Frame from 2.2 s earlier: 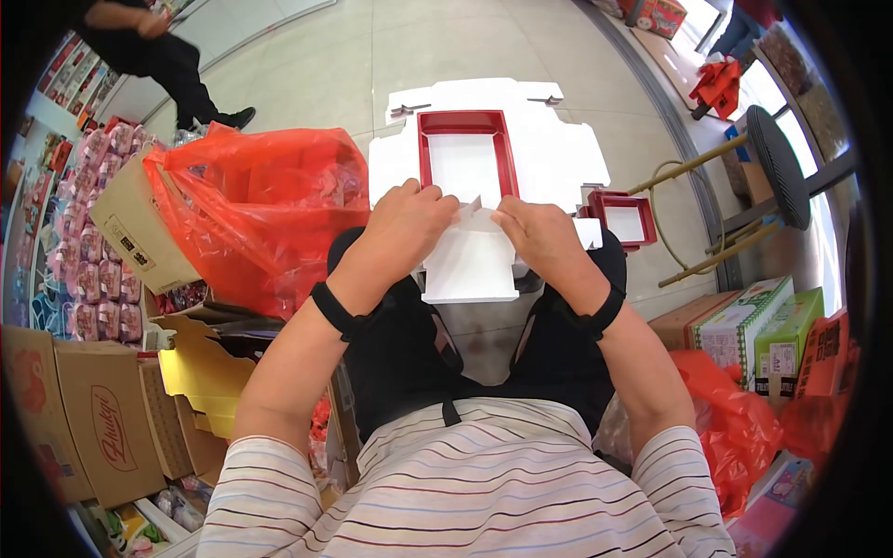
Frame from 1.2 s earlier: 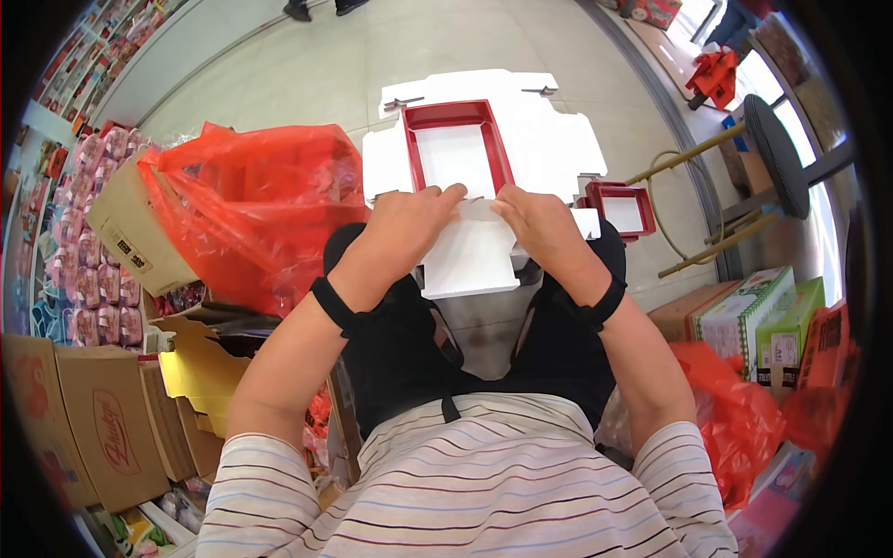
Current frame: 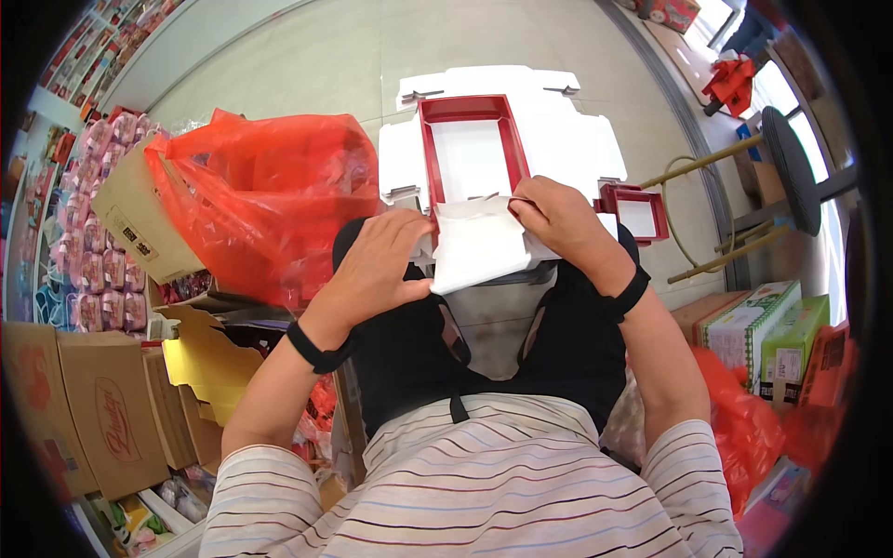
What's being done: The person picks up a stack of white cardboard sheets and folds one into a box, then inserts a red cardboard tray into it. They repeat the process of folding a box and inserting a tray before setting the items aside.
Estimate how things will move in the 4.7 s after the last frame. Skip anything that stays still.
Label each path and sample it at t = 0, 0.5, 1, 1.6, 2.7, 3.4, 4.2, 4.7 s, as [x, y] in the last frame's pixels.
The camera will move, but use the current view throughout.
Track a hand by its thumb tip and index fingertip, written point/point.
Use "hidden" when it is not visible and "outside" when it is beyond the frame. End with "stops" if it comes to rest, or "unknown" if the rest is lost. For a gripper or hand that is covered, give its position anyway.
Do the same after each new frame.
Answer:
red and white cardboard tray: [472, 162] [483, 159] [498, 165] [505, 166] [509, 158] [523, 164] [489, 162] [490, 162]
left hand: [427, 276]/[428, 229] [428, 244]/[436, 216] [461, 231]/[491, 208] [466, 233]/[493, 214] [484, 234]/[494, 211] [477, 229]/[473, 215] [494, 228]/[485, 216] [484, 228]/[475, 219]
right hand: [517, 205]/[522, 205] [523, 204]/[529, 204] [536, 219]/[543, 221] [540, 241]/[535, 228] [526, 237]/[536, 215] [535, 226]/[537, 215] stops

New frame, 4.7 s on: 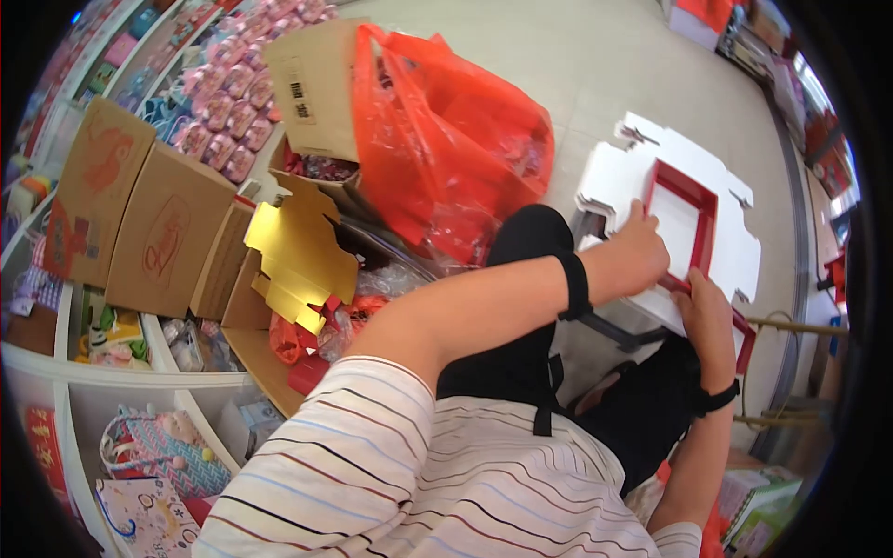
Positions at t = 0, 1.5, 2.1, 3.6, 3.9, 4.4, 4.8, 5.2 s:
red and white cardboard tray: [675, 226] [701, 236] [709, 242] [760, 331] stops
white and red die-cut cardboard sheet: [723, 237] [723, 237] [723, 237] [723, 237] [723, 237] [723, 237] [699, 227] [688, 222]
left hand: [645, 276]/[642, 264] [633, 262]/[638, 251] [639, 268]/[644, 250] [642, 277]/[660, 227] [639, 299]/[662, 240] [637, 303]/[656, 250] [658, 274]/[656, 257] [665, 240]/[648, 230]
right hand: [680, 296]/[692, 289] [690, 311]/[695, 302] [690, 302]/[691, 296] [758, 374]/[759, 366] [738, 338]/[743, 322] [706, 348]/[729, 316] [715, 320]/[731, 295] [711, 280]/[717, 279]

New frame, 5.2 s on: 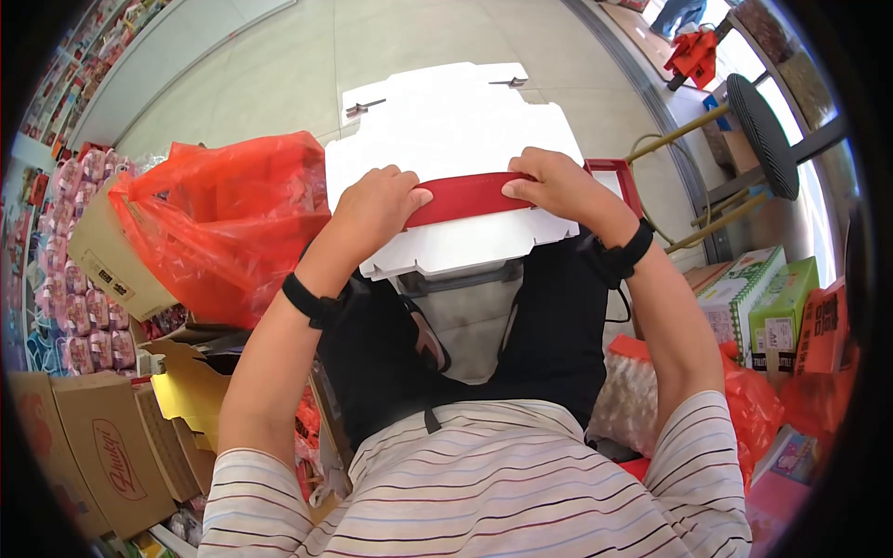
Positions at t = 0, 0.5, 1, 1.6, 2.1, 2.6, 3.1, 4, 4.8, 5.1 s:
left hand: [426, 193]/[406, 195] [425, 185]/[412, 189] [427, 185]/[413, 187] [426, 186]/[411, 188] [435, 197]/[424, 180] [438, 205]/[429, 190] [428, 196]/[424, 188] [433, 199]/[426, 171] [480, 244]/[479, 203] [438, 227]/[432, 188]
right hand: [508, 188]/[518, 180] [503, 181]/[512, 174] [500, 175]/[511, 171] [500, 173]/[511, 168] [500, 177]/[512, 166] [502, 193]/[503, 170] [495, 181]/[505, 175] [468, 242]/[464, 203] [504, 247]/[496, 206] [544, 242]/[534, 207]

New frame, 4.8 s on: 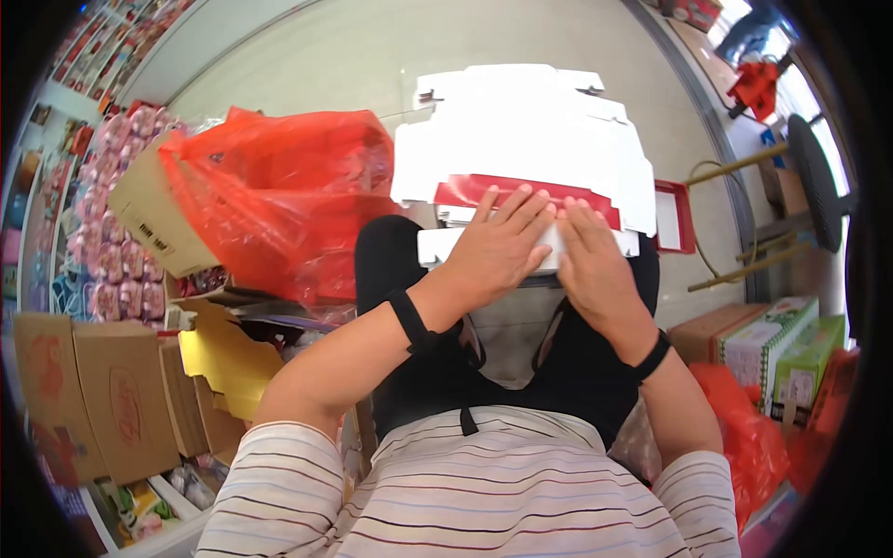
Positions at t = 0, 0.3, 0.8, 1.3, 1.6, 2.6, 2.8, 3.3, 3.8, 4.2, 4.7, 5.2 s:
white and red die-cut cardboard sheet: [522, 151] [524, 150] [548, 145] [512, 188] [505, 185] [518, 144] stops
left hand: [546, 251]/[550, 209] [507, 228]/[505, 188] [491, 180]/[513, 178] [459, 190]/[468, 185] [434, 227]/[441, 219] [495, 190]/[472, 203] [494, 189]/[467, 197] [495, 197]/[466, 200] [493, 204]/[468, 199] [491, 207]/[476, 189] [492, 227]/[492, 196] [489, 208]/[489, 201]
right hand: [568, 257]/[566, 215] [606, 258]/[602, 222] [655, 240]/[660, 192] [555, 280]/[547, 247] [546, 291]/[533, 251] [553, 193]/[574, 200] [552, 194]/[574, 197] [549, 202]/[574, 202] [547, 203]/[574, 200] [547, 203]/[564, 186] [549, 224]/[552, 191] [556, 208]/[556, 196]

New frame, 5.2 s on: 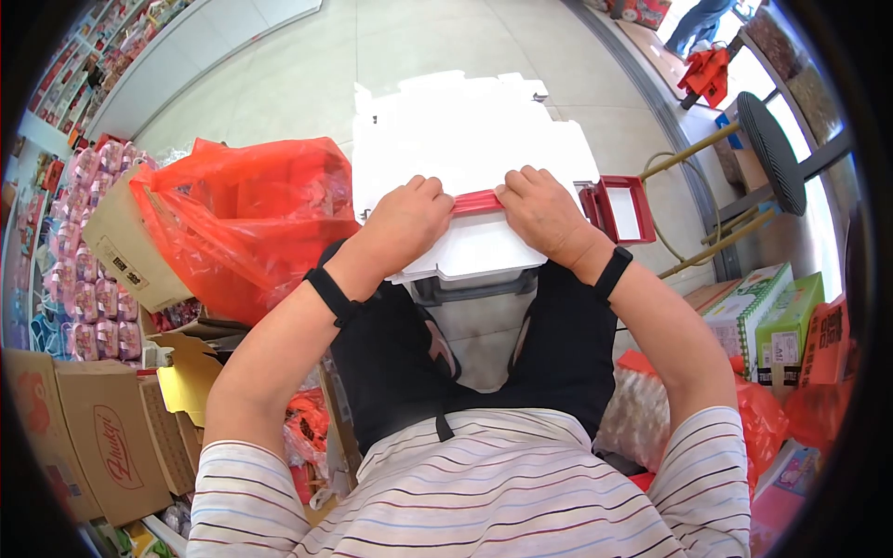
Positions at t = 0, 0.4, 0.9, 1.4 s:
white and red die-cut cardboard sheet: [463, 153] [471, 167] [475, 164] [481, 162]
left hand: [444, 218]/[443, 211] [447, 218]/[439, 208] [466, 247]/[484, 215] [438, 248]/[444, 212]
right hand: [508, 210]/[506, 199] [506, 213]/[516, 210] [491, 259]/[486, 221] [539, 249]/[537, 216]

